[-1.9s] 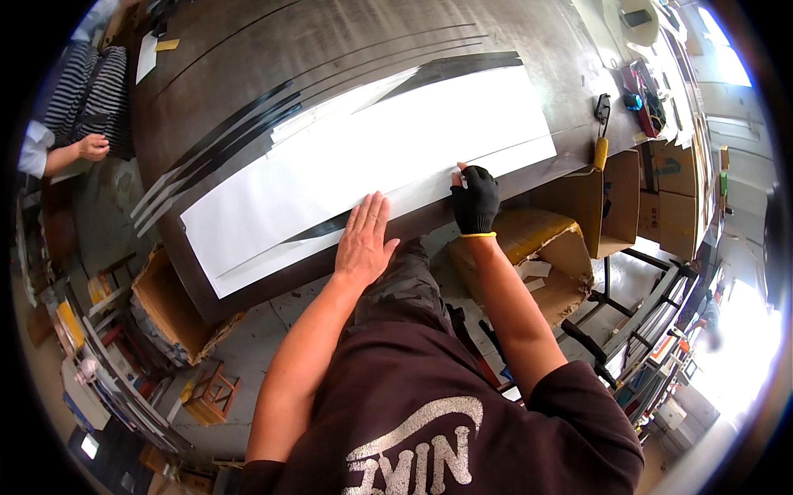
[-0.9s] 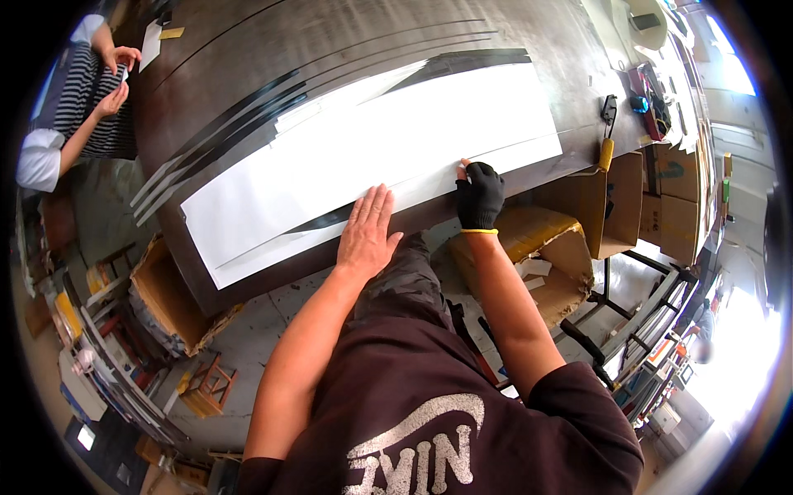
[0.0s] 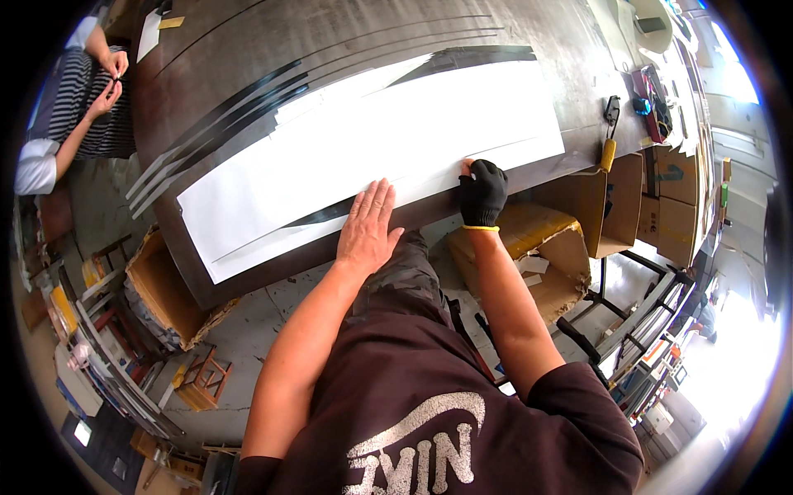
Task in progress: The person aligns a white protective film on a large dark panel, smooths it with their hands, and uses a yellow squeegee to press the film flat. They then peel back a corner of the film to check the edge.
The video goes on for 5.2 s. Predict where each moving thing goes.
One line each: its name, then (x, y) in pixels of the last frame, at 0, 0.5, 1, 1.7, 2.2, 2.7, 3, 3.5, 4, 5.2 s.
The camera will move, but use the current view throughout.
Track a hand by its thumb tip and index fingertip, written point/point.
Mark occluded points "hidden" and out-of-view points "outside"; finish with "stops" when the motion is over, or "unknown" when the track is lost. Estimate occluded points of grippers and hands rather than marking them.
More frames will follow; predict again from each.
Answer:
white backing paper strip: (418, 182) (418, 182) (418, 182) (420, 181) (420, 180) (396, 193) (363, 212) (185, 316) hidden hidden
small iron with yellow handle: (611, 132) (611, 132) (611, 132) (611, 132) (611, 132) (611, 132) (611, 132) hidden hidden (502, 173)
left hand: (401, 228)/(391, 185) (400, 228)/(390, 185) (400, 228)/(390, 185) (400, 228)/(389, 185) (400, 229)/(390, 186) (385, 215)/(370, 174) (360, 219)/(353, 213) (182, 311)/(178, 308) (190, 293)/(183, 292) (363, 243)/(354, 215)
right hand: (464, 166)/(468, 164) (465, 166)/(470, 157) (465, 166)/(469, 161) (464, 165)/(470, 163) (466, 161)/(470, 161) (404, 215)/(411, 211) (328, 261)/(328, 254) (348, 297)/(338, 281) (468, 231)/(469, 222) (485, 218)/(493, 209)

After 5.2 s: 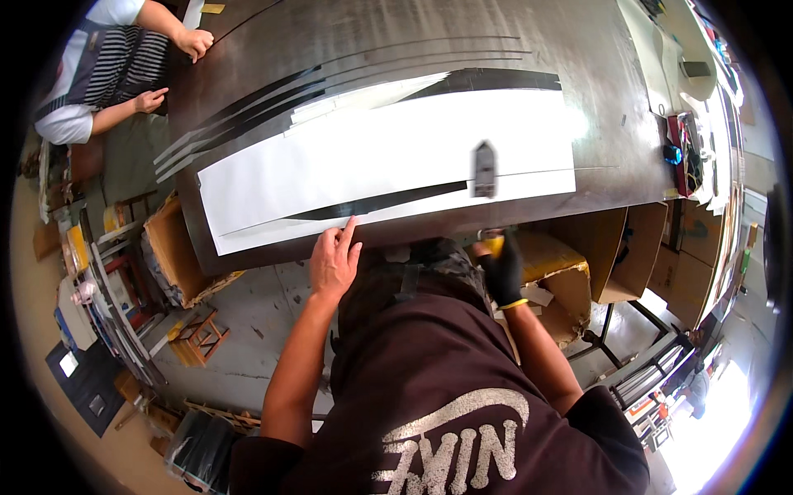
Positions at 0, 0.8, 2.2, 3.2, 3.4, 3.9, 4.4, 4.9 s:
small iron with yellow handle: (488, 204) (447, 218) (198, 278) (301, 242) (219, 264) (267, 253) (601, 196) (629, 168)
left hand: (358, 246)/(353, 218) (339, 266)/(326, 238) (275, 316)/(263, 304) (286, 301)/(281, 293) (276, 315)/(273, 308) (296, 312)/(295, 307) (316, 274)/(314, 268) (333, 280)/(325, 271)
right hand: (479, 243)/(489, 235) (448, 238)/(460, 240) (246, 288)/(255, 273) (332, 265)/(348, 261) (254, 279)/(266, 272) (312, 278)/(326, 264) (578, 212)/(592, 214) (594, 170)/(604, 163)

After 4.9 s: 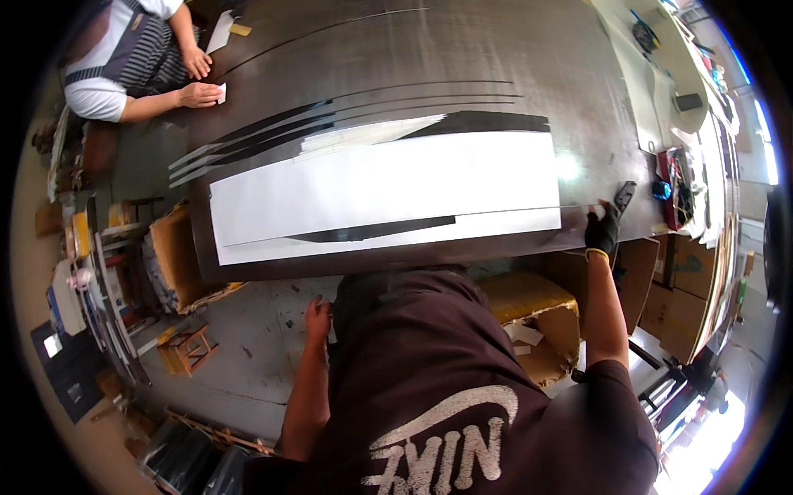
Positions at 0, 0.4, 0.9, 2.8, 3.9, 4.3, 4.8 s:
tapered black film strip on a thin rod: (374, 230) (374, 230) (378, 232) (398, 227) (387, 224) (379, 226) (377, 228)
left hand: (327, 304)/(321, 294) (348, 322)/(345, 313) (343, 318)/(347, 311) (325, 239)/(330, 213) (316, 238)/(305, 205) (324, 233)/(309, 199) (361, 236)/(361, 202)
right hand: (585, 210)/(595, 203) (505, 212)/(508, 210) (518, 215)/(518, 211) (339, 241)/(340, 235) (493, 222)/(498, 221) (432, 235)/(436, 228) (374, 239)/(376, 231)

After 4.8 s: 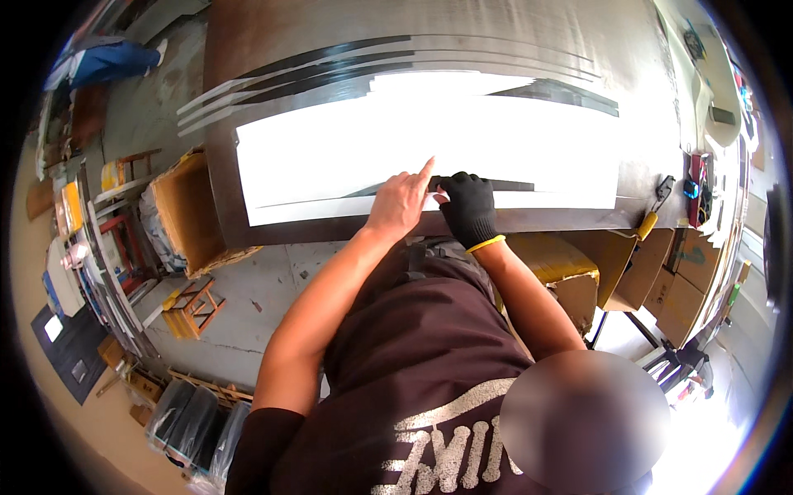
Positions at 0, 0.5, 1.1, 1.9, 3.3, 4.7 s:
left hand: (423, 193)/(431, 156) (424, 192)/(427, 174) (417, 192)/(414, 189) (272, 204)/(269, 202) (291, 227)/(287, 204) (286, 229)/(284, 204)
right hand: (438, 197)/(440, 189) (437, 193)/(439, 188) (436, 192)/(440, 187) (441, 193)/(445, 188) (440, 194)/(443, 189) (480, 217)/(491, 192)

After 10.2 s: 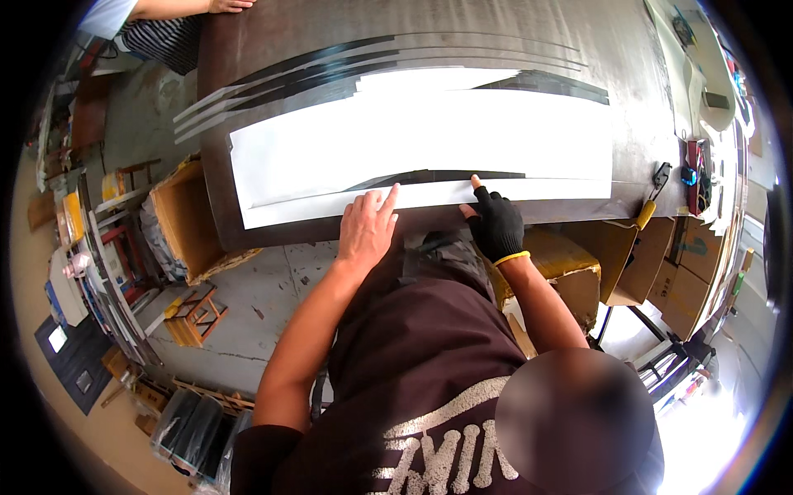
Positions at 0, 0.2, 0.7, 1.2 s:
right hand: (464, 209)/(476, 177) (465, 206)/(476, 176) (431, 215)/(424, 179) (478, 217)/(481, 178)

